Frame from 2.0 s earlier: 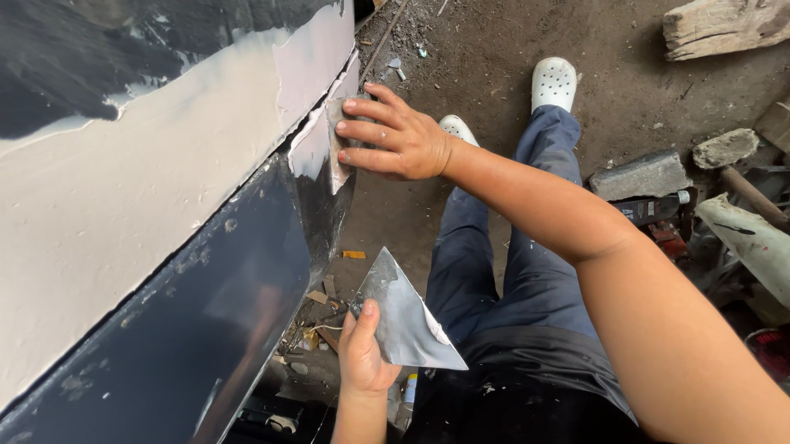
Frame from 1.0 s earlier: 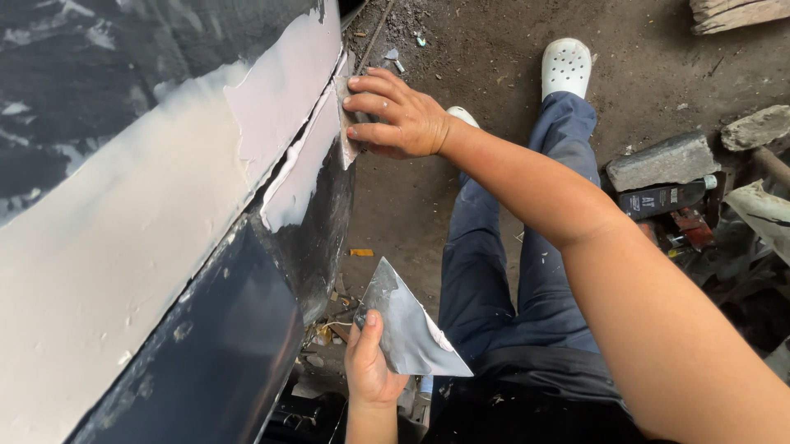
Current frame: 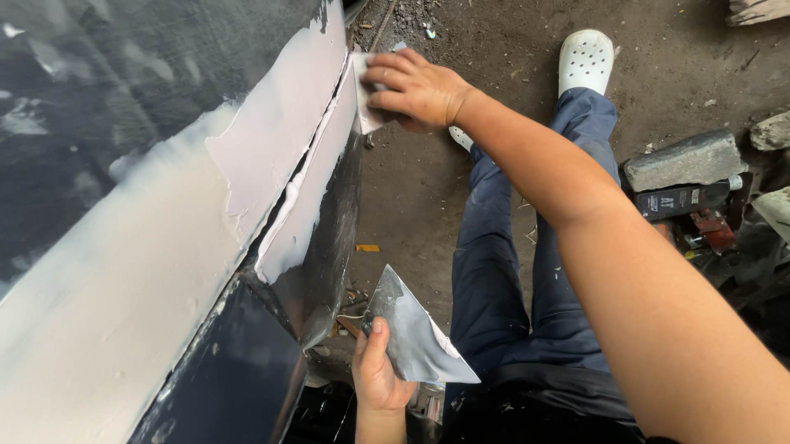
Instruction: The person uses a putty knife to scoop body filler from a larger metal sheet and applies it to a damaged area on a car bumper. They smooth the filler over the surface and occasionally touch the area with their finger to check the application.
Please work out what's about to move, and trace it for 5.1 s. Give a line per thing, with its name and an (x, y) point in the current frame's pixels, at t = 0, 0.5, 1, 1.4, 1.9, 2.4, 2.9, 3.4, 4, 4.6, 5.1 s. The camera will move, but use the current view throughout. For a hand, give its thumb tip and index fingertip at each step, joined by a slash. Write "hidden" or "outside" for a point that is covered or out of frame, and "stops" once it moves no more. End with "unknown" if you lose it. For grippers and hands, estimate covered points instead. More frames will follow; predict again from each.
larger tapered metal sheet: (412, 333) (454, 324) outside outside outside hidden hidden hidden hidden hidden hidden
rectangular metal putty knife: (373, 94) (500, 407) outside outside hidden hidden hidden hidden hidden hidden hidden
left hand: (377, 323)/(391, 303) (411, 306)/(435, 281) outside outside outside unknown
right hand: (403, 122)/(371, 101) outside/(498, 426) outside outside unknown

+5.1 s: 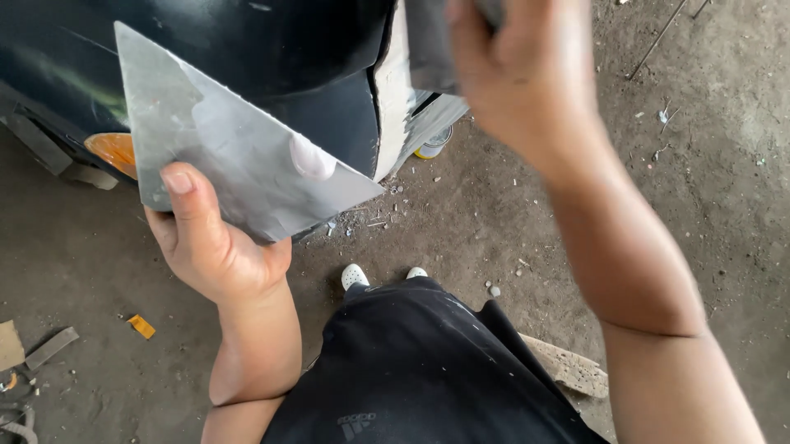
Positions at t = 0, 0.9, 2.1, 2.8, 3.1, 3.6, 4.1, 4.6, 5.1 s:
larger tapered metal sheet: (228, 146) (264, 164) (423, 194) (393, 199) (393, 196) (299, 176) (292, 188) (292, 188) (302, 192)
rectangular metal putty knife: (442, 43) (436, 62) (503, 171) (466, 224) (482, 182) (460, 140) outside (464, 3) outside
left hand: (169, 175)/(177, 129) (208, 194)/(207, 148) (406, 197)/(402, 194) (366, 201)/(370, 194) (375, 207)/(374, 197) (287, 206)/(271, 191) (272, 205)/(261, 183) (271, 205)/(267, 188) (282, 206)/(277, 191)
right hand: (474, 7)/(459, 0) (448, 17)/(456, 19) (514, 202)/(507, 169) (476, 260)/(460, 227) (477, 217)/(471, 179) (457, 170)/(454, 127) (452, 44)/outside (468, 51)/outside (476, 37)/outside

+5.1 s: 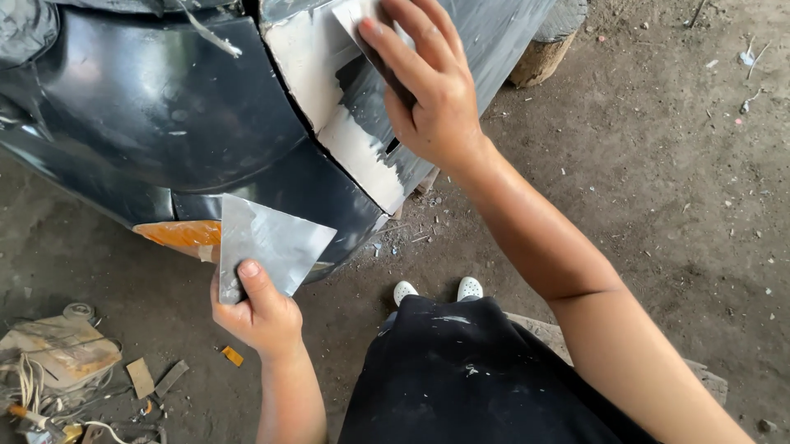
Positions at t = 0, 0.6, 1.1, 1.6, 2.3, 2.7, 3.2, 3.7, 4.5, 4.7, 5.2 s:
larger tapered metal sheet: (269, 243) (293, 203) (289, 213) (303, 214) (298, 222) (291, 232) (324, 200) (339, 165) (504, 185) (485, 142) (482, 157)
rectangular metal putty knife: (370, 37) (406, 229) (371, 11) hidden hidden hidden (462, 139) (440, 192) (519, 87) (492, 49) (501, 74)
left hand: (247, 261)/(250, 245) (249, 220)/(250, 189) (246, 224)/(246, 194) (265, 226)/(267, 199) (261, 233)/(273, 210) (253, 244)/(263, 224) (299, 214)/(301, 192) (328, 185)/(331, 167) (471, 184)/(469, 204) (443, 127)/(439, 109) (447, 132)/(452, 126)
right hand: (399, 70)/(368, 24) (420, 230)/(374, 201) (412, 65)/outside (412, 50)/outside (430, 28)/(408, 1) outside (478, 165)/(465, 135) (447, 223)/(424, 208) (570, 70)/(515, 59) (584, 93)/(569, 28) (558, 161)/(525, 161)

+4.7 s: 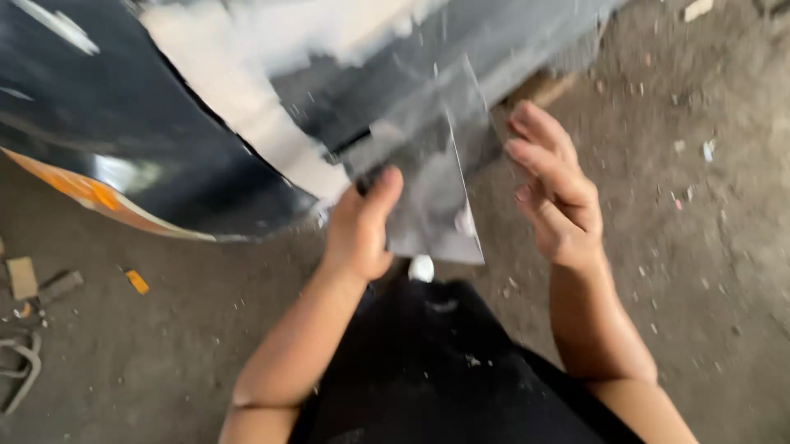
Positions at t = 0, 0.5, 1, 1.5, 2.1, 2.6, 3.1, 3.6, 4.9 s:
larger tapered metal sheet: (430, 200) (424, 211) (354, 232) (307, 268) (308, 264) (314, 268) (316, 263) (337, 238) (329, 246)
rectangular metal putty knife: (467, 109) (469, 135) (390, 163) (344, 192) (346, 194) (353, 197) (354, 194) (363, 172) (355, 183)
left hand: (389, 173)/(397, 145) (394, 177)/(407, 166) (312, 202)/(334, 184) (260, 241)/(282, 225) (261, 237)/(283, 215) (270, 239)/(289, 219) (272, 238)/(286, 213) (296, 217)/(313, 197) (293, 223)/(314, 212)
right hand: (536, 192)/(544, 122) (491, 248)/(456, 244) (473, 218)/(449, 197) outside (382, 34)/outside outside (378, 42)/outside (388, 256)/(337, 253) (381, 49)/outside

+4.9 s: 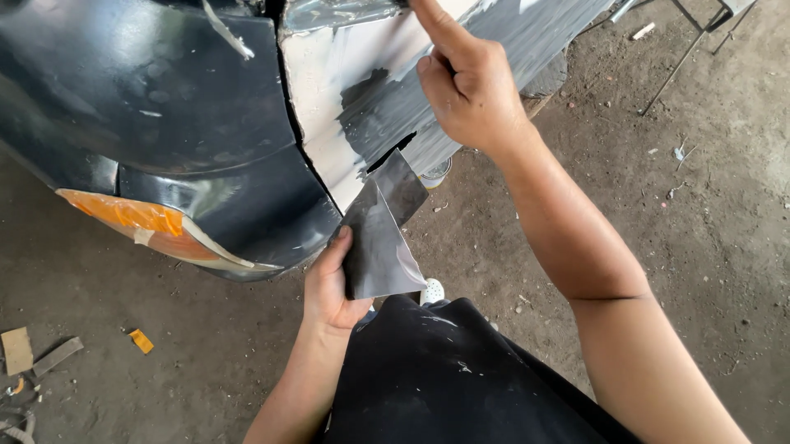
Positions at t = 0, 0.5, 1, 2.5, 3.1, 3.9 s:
larger tapered metal sheet: (380, 249) (387, 252) (391, 253) (392, 261) (391, 263) (398, 260)
rectangular metal putty knife: (400, 187) (410, 188) (415, 192) (414, 202) (414, 205) (421, 203)
left hand: (345, 231)/(362, 219) (353, 229)/(372, 220) (360, 230)/(379, 224) (362, 239)/(378, 231) (360, 242)/(379, 234) (367, 238)/(385, 234)
right hand: (434, 58)/outside (515, 3)/outside unknown

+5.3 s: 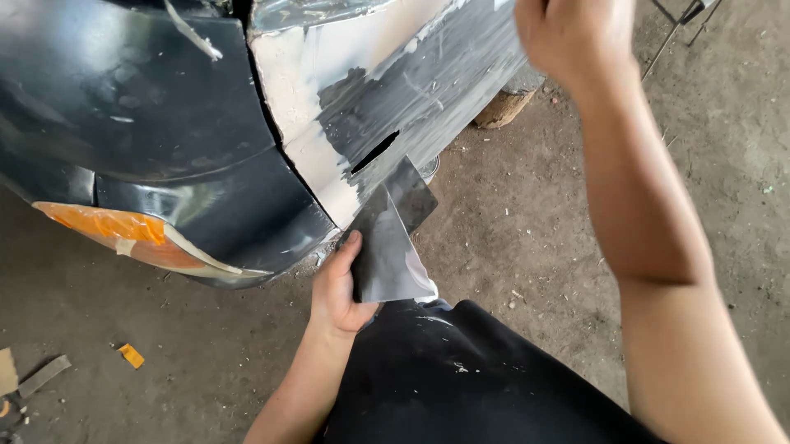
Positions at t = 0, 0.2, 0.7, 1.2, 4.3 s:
larger tapered metal sheet: (388, 254) (402, 230) (439, 218) (460, 229) (365, 218)
rectangular metal putty knife: (410, 194) (428, 164) (471, 153) (499, 159) outside
left hand: (356, 232)/(375, 224) (367, 209)/(386, 203) (408, 195)/(426, 190) (427, 198)/(442, 192) (345, 232)/(345, 216)
right hand: (530, 7)/(532, 11) (493, 179)/(484, 75) (460, 276)/(471, 191) (514, 302)/(494, 184) outside

